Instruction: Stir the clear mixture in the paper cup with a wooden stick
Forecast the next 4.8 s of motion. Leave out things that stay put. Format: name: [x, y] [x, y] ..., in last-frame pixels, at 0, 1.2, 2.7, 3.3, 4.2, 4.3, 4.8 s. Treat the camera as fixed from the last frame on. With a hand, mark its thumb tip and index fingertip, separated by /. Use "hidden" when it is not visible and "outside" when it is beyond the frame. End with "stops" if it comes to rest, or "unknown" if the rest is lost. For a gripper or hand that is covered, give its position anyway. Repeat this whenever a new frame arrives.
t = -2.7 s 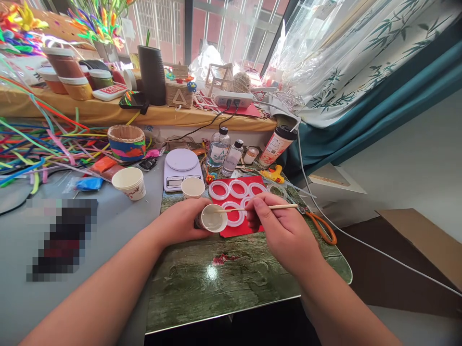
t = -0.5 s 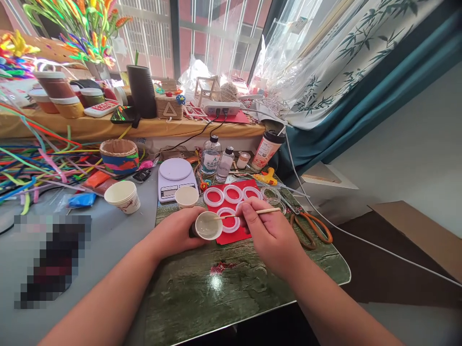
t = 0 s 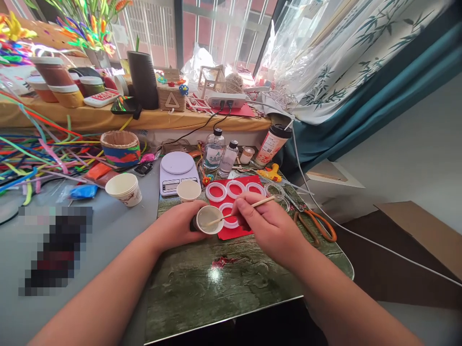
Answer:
wooden stirring stick: [241, 210] [248, 204] hidden [275, 196] [250, 217] [254, 209] [244, 210]

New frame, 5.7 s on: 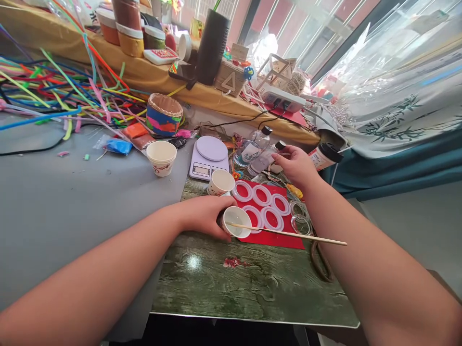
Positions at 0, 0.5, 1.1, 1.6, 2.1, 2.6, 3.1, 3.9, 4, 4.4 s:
paper cup with clear mixture: [235, 222] [235, 222] [237, 223] [237, 217] [232, 216] [208, 222] [198, 213] [206, 217] stops
wooden stirring stick: [287, 234] [287, 234] [289, 238] [306, 225] [302, 209] [298, 246] [273, 210] [278, 217] [274, 224] [280, 214]
left hand: [227, 242]/[236, 217] [226, 243]/[237, 216] [228, 242]/[239, 218] [229, 232]/[235, 214] [229, 235]/[231, 211] [215, 234]/[209, 212] [204, 224]/[194, 203] [209, 227]/[204, 209] stops
right hand: [268, 154]/[272, 154] [272, 156]/[276, 151] [306, 237]/[283, 228] [322, 215]/[289, 223] [323, 194]/[285, 202] [321, 240]/[267, 239] [276, 195]/[250, 210] [285, 208]/[249, 223] [284, 205]/[250, 222] [288, 204]/[250, 219]

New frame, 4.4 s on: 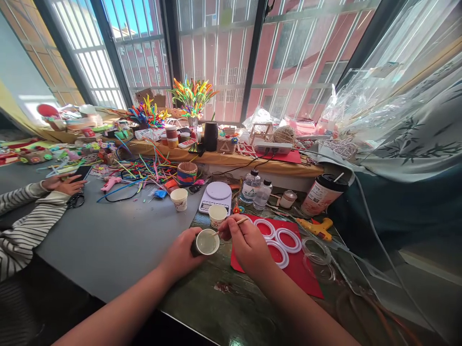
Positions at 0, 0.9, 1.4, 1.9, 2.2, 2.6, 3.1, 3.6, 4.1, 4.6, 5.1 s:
right hand: [226, 217]/[219, 233] [226, 217]/[221, 235] [226, 217]/[220, 234] [228, 216]/[222, 233] [226, 216]/[220, 234] [229, 216]/[222, 234] [228, 215]/[223, 234] [225, 217]/[221, 232] [226, 217]/[222, 230] [224, 219]/[220, 227] [228, 215]/[223, 222]

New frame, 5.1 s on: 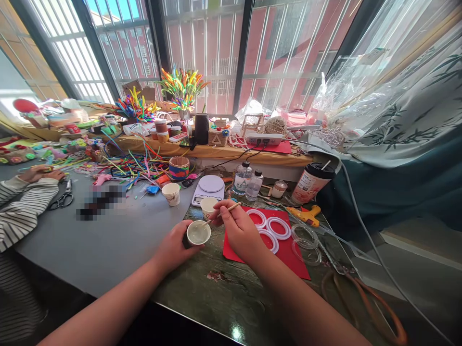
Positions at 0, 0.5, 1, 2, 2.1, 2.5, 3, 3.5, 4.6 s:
wooden stirring stick: [222, 214] [220, 218] [218, 221] [220, 220] [219, 217] [218, 218] [221, 217] [216, 223] [226, 226]
left hand: [200, 244]/[197, 228] [200, 245]/[197, 227] [201, 245]/[198, 228] [201, 246]/[197, 228] [201, 246]/[197, 228] [201, 246]/[197, 228] [202, 246]/[198, 229] [204, 252]/[203, 233] [125, 333]/outside
right hand: [216, 206]/[212, 214] [215, 208]/[211, 215] [213, 209]/[210, 217] [214, 207]/[211, 219] [215, 206]/[212, 218] [215, 207]/[212, 219] [213, 208]/[212, 219] [214, 208]/[213, 217] [255, 276]/[255, 275]

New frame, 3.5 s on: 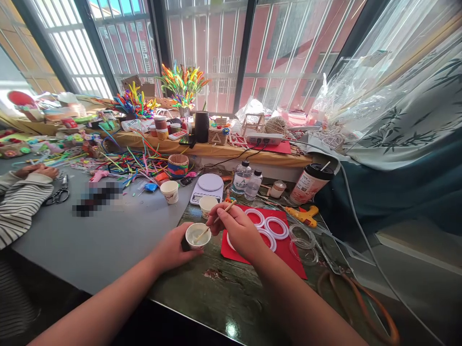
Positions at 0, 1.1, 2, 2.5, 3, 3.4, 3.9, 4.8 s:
paper cup with clear mixture: [197, 236] [200, 239] [200, 239] [200, 239] [200, 239] [200, 239] [207, 233] [208, 237]
wooden stirring stick: [215, 221] [225, 224] [225, 224] [225, 224] [225, 224] [225, 224] [231, 233] [235, 242]
left hand: [202, 250]/[202, 231] [122, 329]/outside unknown
right hand: [213, 206]/[212, 215] [252, 274]/[252, 273] [239, 296]/[234, 294] [239, 289]/[237, 294] [237, 279]/[238, 289] [234, 279]/[239, 288] [239, 228]/[231, 228] [244, 241]/[234, 244]

